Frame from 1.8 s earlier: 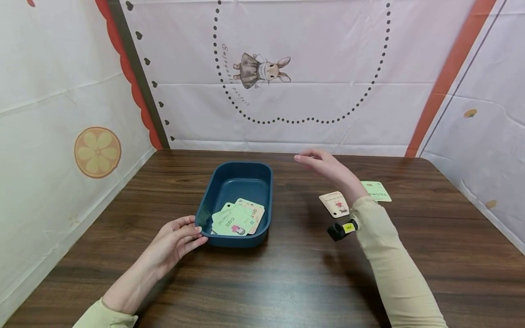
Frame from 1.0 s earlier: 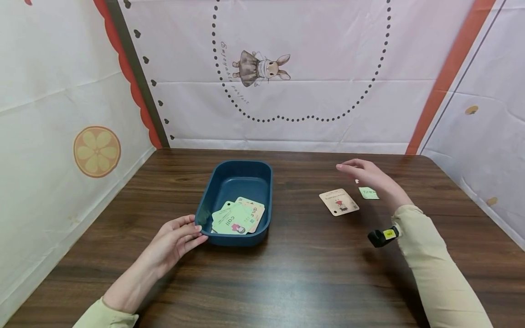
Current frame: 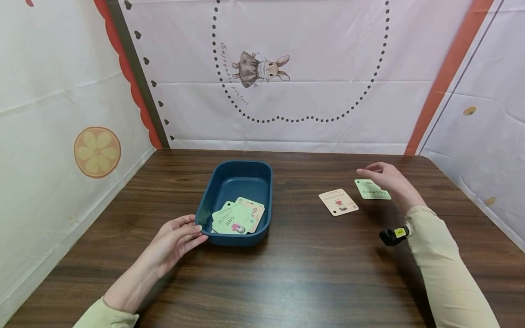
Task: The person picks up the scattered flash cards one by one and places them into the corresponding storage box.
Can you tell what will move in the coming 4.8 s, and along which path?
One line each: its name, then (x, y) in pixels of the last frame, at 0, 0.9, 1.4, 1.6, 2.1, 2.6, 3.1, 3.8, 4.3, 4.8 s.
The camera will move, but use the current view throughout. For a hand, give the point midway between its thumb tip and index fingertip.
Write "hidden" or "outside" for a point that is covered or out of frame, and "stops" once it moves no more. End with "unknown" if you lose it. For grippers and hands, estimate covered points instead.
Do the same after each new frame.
right hand: (360, 170) (372, 178) (367, 183) (366, 184) (368, 187) (368, 189) (371, 190) (377, 183) (376, 180) (377, 179)

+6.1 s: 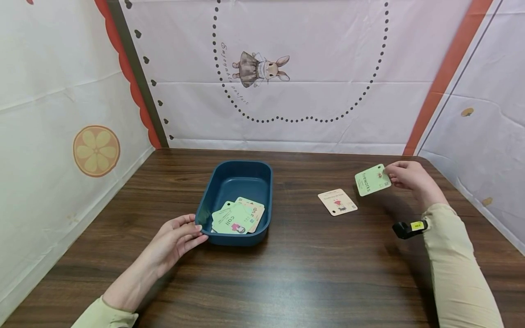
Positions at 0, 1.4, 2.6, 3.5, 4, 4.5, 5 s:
green "fireworks" flash card: (372, 180) (377, 150) (348, 142) (328, 134) (309, 133) (286, 140) (262, 149)
right hand: (382, 172) (392, 147) (362, 137) (341, 129) (321, 128) (298, 134) (274, 142)

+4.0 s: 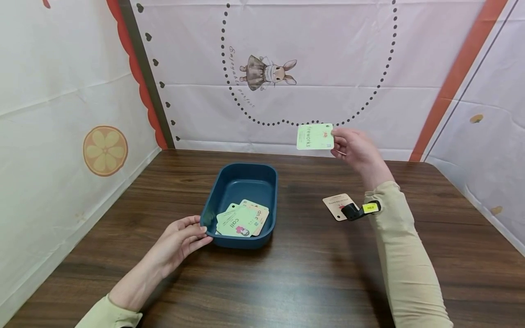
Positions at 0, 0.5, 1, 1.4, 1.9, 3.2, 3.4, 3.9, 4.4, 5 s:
green "fireworks" flash card: (315, 137) (292, 143) (269, 152) (257, 162) (248, 171) (248, 224) stops
right hand: (328, 132) (304, 138) (280, 145) (268, 151) (258, 158) (272, 161) (278, 165) (286, 173) (291, 178) (304, 186)

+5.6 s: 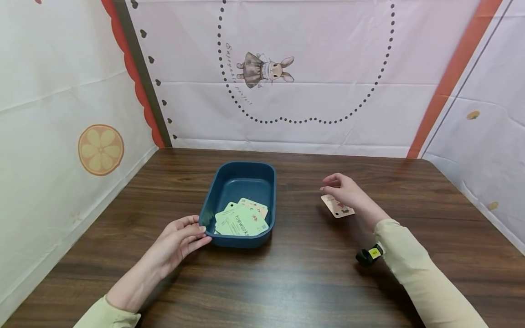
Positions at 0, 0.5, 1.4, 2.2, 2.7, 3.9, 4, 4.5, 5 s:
beige flash card with red figure: (339, 206) (339, 206) (339, 204) (337, 207) (336, 207) (339, 209) (338, 208) (337, 202) (340, 190)
right hand: (320, 186) (329, 190) (340, 199) (340, 204) (339, 205) (347, 200) (347, 199) (348, 196) (353, 186)

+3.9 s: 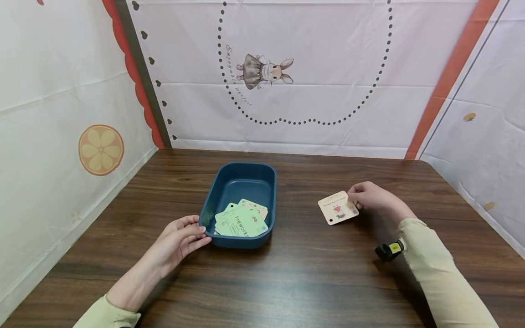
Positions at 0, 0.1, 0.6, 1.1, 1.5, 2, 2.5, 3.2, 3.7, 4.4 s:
beige flash card with red figure: (338, 208) (337, 207) (336, 201) (339, 189) (347, 177) (353, 169) (356, 166) (360, 157) (356, 153) (348, 149)
right hand: (346, 200) (346, 200) (347, 196) (352, 186) (361, 176) (367, 170) (372, 166) (375, 158) (371, 153) (364, 149)

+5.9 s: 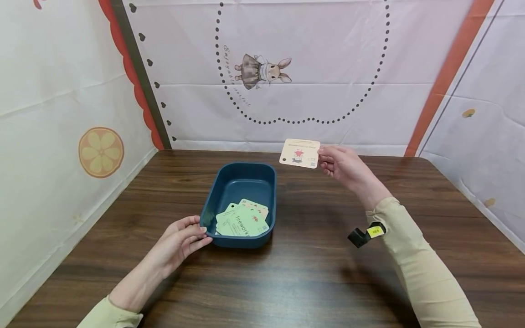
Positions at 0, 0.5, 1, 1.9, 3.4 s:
beige flash card with red figure: (299, 153) (281, 155) (261, 157) (241, 209) (241, 209)
right hand: (314, 151) (295, 152) (275, 153) (265, 145) (274, 154)

